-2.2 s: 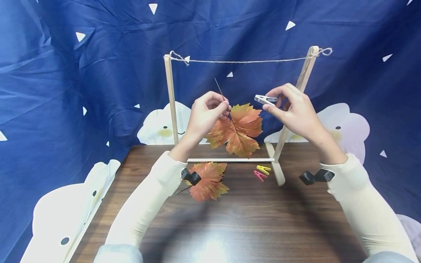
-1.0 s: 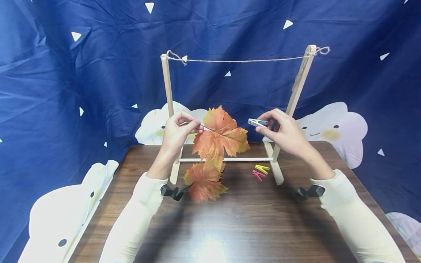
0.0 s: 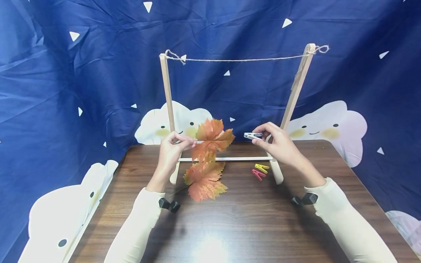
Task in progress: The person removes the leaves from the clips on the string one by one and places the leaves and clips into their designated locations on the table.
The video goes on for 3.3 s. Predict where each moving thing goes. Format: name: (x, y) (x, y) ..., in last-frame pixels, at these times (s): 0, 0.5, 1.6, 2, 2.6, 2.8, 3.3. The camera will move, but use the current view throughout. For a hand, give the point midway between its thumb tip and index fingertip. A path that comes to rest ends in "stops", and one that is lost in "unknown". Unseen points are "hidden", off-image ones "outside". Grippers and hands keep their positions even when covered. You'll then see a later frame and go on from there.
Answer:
orange maple leaf: (211, 141) (211, 152) (206, 169) (206, 176) (205, 180) stops
white clothespin: (253, 136) (251, 144) (252, 164) (252, 171) (253, 178) stops
left hand: (194, 140) (192, 150) (186, 170) (188, 175) (188, 182) (189, 186) (189, 190)
right hand: (258, 137) (256, 145) (257, 166) (257, 173) (258, 179) stops

